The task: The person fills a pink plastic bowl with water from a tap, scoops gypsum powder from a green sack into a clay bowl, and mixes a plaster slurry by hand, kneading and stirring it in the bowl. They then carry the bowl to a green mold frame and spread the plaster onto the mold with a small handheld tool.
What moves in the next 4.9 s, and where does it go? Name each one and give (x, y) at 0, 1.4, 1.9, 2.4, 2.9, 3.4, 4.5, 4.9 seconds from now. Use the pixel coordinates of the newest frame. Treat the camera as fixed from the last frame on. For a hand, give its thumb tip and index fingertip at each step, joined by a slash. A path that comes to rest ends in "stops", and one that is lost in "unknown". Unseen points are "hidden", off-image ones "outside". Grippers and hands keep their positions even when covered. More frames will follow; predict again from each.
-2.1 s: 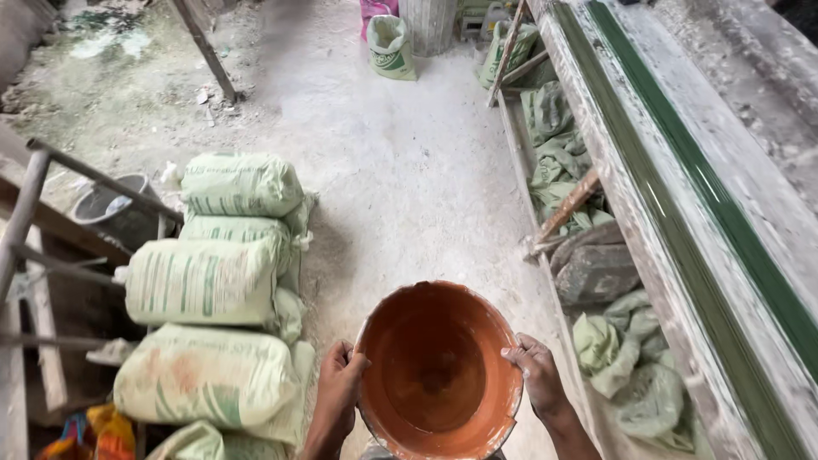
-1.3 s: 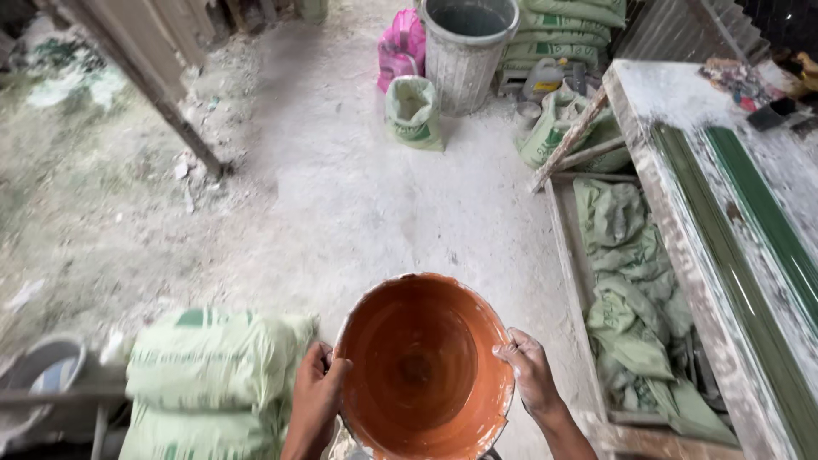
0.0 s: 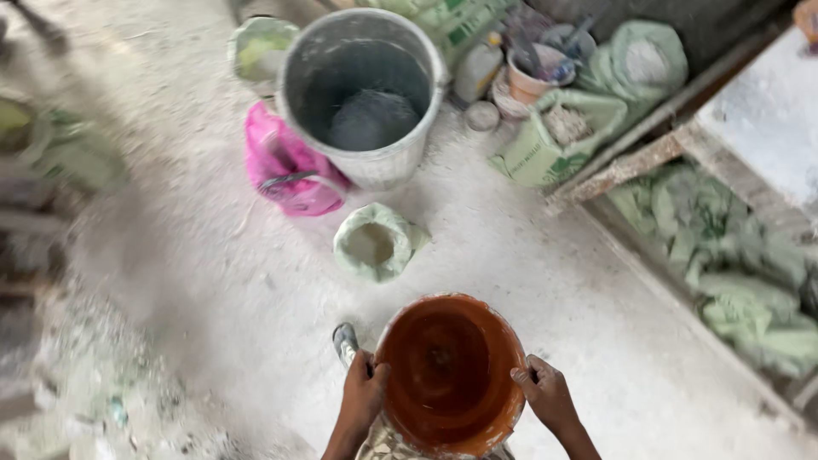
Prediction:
terracotta clay bowl: (450, 376) (448, 276) stops
left hand: (384, 364)/(379, 367) (366, 244)/(356, 220) (361, 216)/(363, 211) (374, 239)/(367, 235) (374, 240)/(368, 237) (372, 237)/(362, 225) (395, 256)/(393, 238) (370, 238)/(371, 221)
right hand: (515, 367)/(529, 381) (416, 260)/(426, 253) (439, 218)/(460, 214) (413, 240)/(418, 222) (392, 247)/(397, 236) (392, 255)/(390, 252) (478, 268)/(474, 266) (454, 257)/(455, 255)

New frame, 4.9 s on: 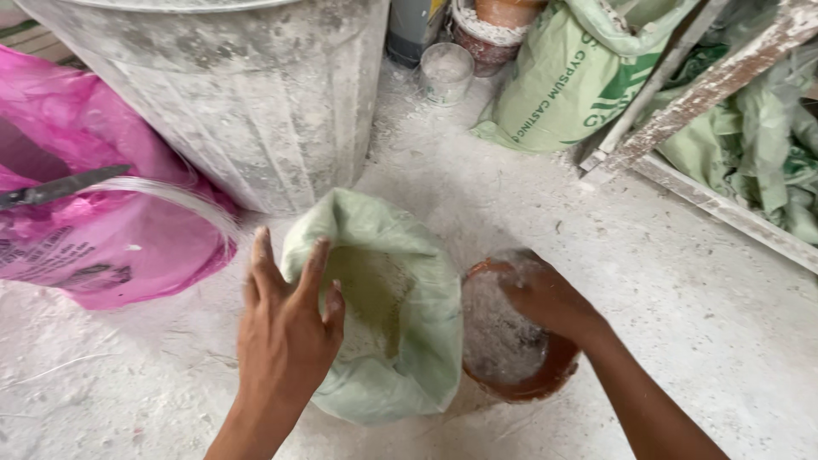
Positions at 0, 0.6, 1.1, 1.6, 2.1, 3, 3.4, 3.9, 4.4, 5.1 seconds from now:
open green gypsum sack with rolled rim: (371, 307) (372, 307) (376, 296) (387, 295) (377, 308) (377, 308) (378, 315) (371, 313) (363, 311) (367, 320)
left hand: (325, 286)/(317, 241) (335, 311)/(336, 255) (332, 326)/(337, 258) (341, 311)/(342, 248) (384, 298)/(365, 251) (432, 309)/(417, 268) (321, 292)/(308, 234) (327, 297)/(318, 226) (316, 295)/(283, 223) (329, 294)/(298, 229)
right hand: (507, 285)/(498, 282) (364, 335)/(375, 314) (353, 274)/(363, 262) (361, 331)/(344, 327) (391, 270)/(354, 244) (521, 292)/(514, 296) (384, 324)/(385, 303) (364, 361)/(369, 336) (345, 321)/(348, 303) (344, 294)/(322, 286)

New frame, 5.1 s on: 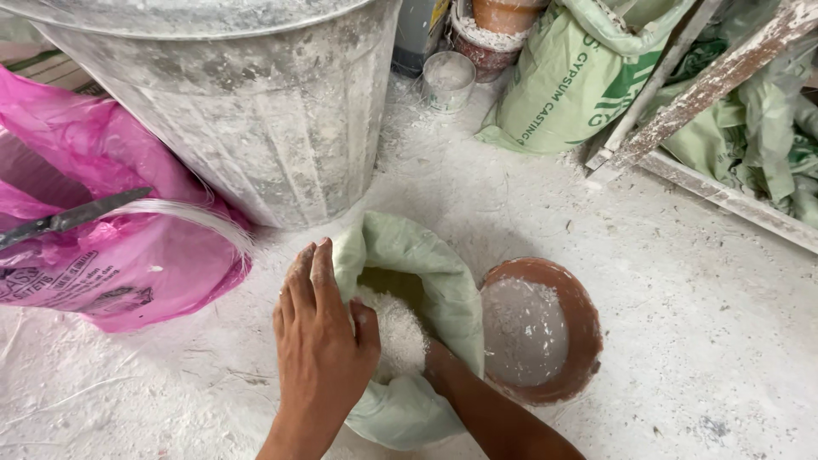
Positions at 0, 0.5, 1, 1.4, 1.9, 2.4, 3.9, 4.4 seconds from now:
left hand: (354, 305)/(321, 242) (414, 306)/(402, 252) (431, 316)/(429, 279) (352, 312)/(354, 256) (345, 314)/(355, 264) (332, 321)/(344, 266) (439, 321)/(429, 280) (389, 301)/(370, 261)
right hand: (362, 304)/(338, 297) (506, 288)/(479, 272) (541, 294)/(528, 290) (404, 342)/(395, 325) (364, 382)/(372, 360) (346, 334)/(356, 316) (539, 292)/(523, 294) (428, 329)/(411, 325)

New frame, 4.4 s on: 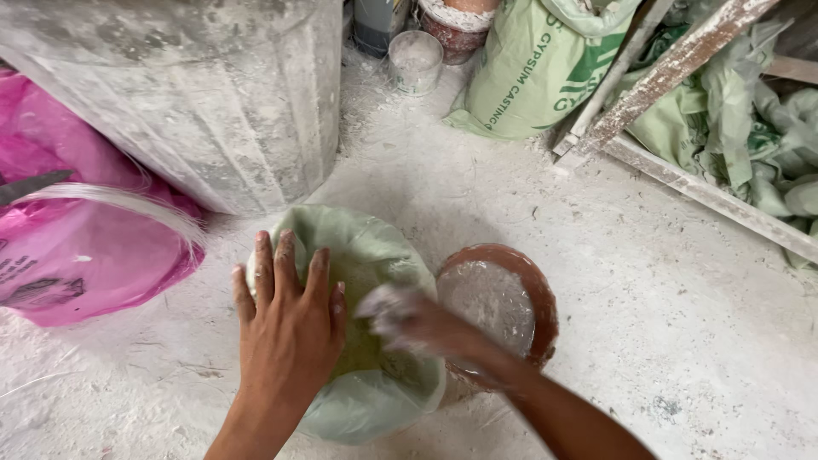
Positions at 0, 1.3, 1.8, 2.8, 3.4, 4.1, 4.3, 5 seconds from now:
terracotta clay bowl: (495, 313) (495, 313) (495, 313) (487, 359) outside outside outside outside
open green gypsum sack with rolled rim: (343, 322) (341, 319) (294, 300) (324, 281) stops
left hand: (336, 290)/(317, 248) (428, 393)/(422, 373) (383, 326)/(368, 308) (416, 392)/(410, 397) (674, 378)/(672, 398) outside outside outside
right hand: (382, 317)/(369, 313) (492, 269)/(478, 272) (498, 290)/(500, 297) (533, 341)/(537, 356) outside outside outside outside

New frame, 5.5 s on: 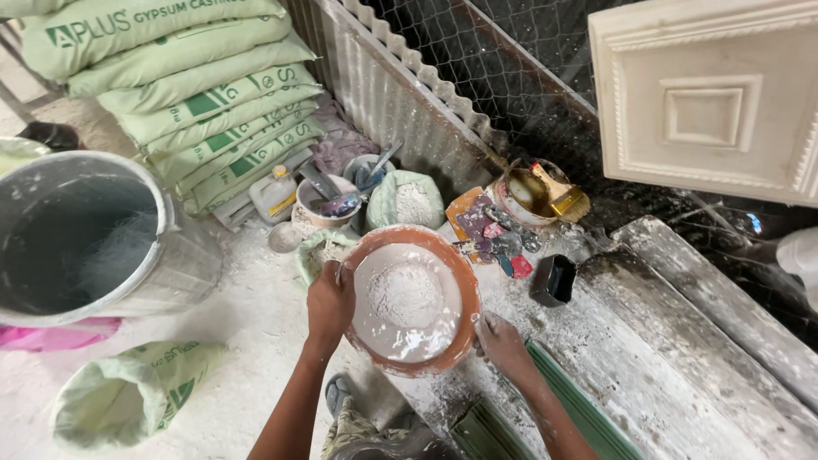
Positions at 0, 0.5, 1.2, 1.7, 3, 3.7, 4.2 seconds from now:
left hand: (347, 266)/(341, 274) (357, 263)/(357, 263) (364, 264)/(364, 266) (362, 264)/(363, 268) (352, 269)/(351, 254) stops
right hand: (477, 321)/(475, 333) (441, 312)/(449, 293) (433, 309)/(438, 320) (455, 309)/(456, 301) stops

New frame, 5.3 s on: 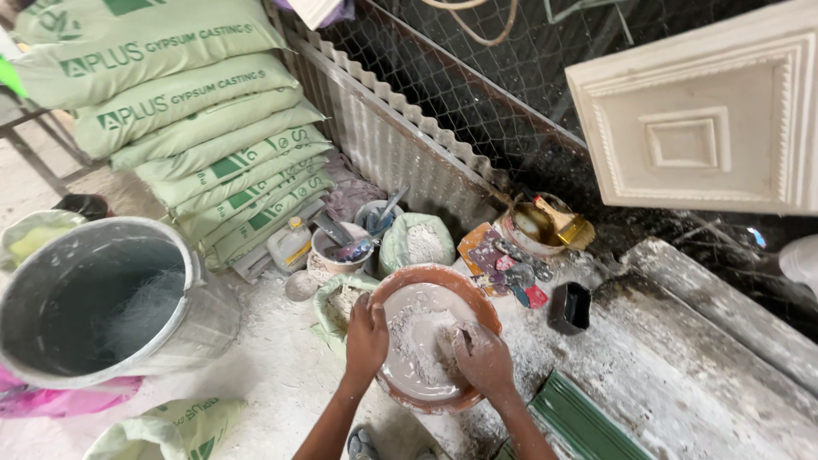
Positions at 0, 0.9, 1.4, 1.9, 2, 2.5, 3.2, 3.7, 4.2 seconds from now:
left hand: (375, 303)/(365, 292) (376, 317)/(355, 305) (374, 317)/(359, 306) stops
right hand: (458, 332)/(461, 326) (460, 325)/(460, 317) (456, 329)/(458, 316) (463, 333)/(467, 315) (465, 337)/(468, 317) (465, 342)/(466, 321) (467, 317)/(461, 309) (464, 326)/(462, 313) (461, 325)/(464, 318)

